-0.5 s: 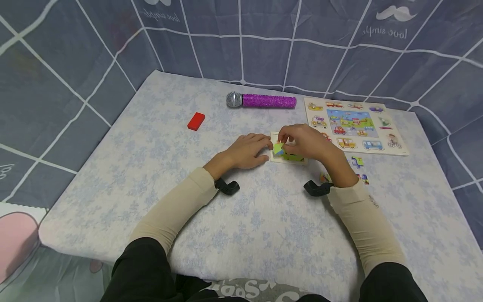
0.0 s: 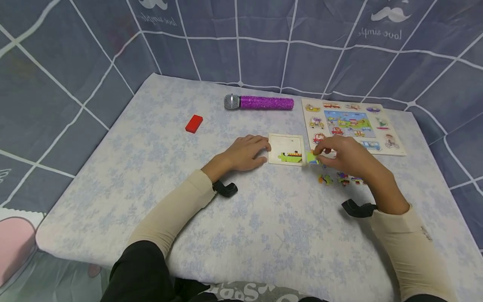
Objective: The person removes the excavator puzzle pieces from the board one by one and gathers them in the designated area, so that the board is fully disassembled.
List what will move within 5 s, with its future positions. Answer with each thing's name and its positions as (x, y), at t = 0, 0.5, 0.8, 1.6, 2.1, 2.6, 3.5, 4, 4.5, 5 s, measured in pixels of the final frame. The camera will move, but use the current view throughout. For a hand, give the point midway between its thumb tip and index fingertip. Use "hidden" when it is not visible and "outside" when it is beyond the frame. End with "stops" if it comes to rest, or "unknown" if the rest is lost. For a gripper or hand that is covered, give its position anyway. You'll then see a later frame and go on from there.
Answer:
green and blue corner puzzle piece: (312, 157) (326, 193) stops
green edge puzzle piece with tabs: (286, 157) (286, 157) (286, 157) (286, 157) (286, 157) (284, 157) (284, 156) (283, 155) (286, 152) (326, 172)
right hand: (316, 157) (329, 194) (327, 196) (297, 166) (286, 156) (288, 158) (287, 156) (284, 156) (287, 151) (329, 172)

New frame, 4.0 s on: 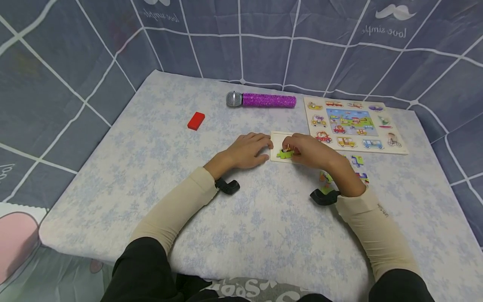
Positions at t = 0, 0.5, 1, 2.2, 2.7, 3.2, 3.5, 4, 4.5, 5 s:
green edge puzzle piece with tabs: (285, 154) (288, 151) (328, 171) (345, 193) stops
green, red and orange corner puzzle piece: (299, 155) (299, 155) (299, 155) (299, 155) (299, 155) (298, 155) (299, 155) (299, 155) (296, 155) (329, 151)
right hand: (286, 155) (290, 150) (332, 170) (350, 192) (333, 172) (294, 155) (295, 160) (294, 158) (293, 159) (326, 155)

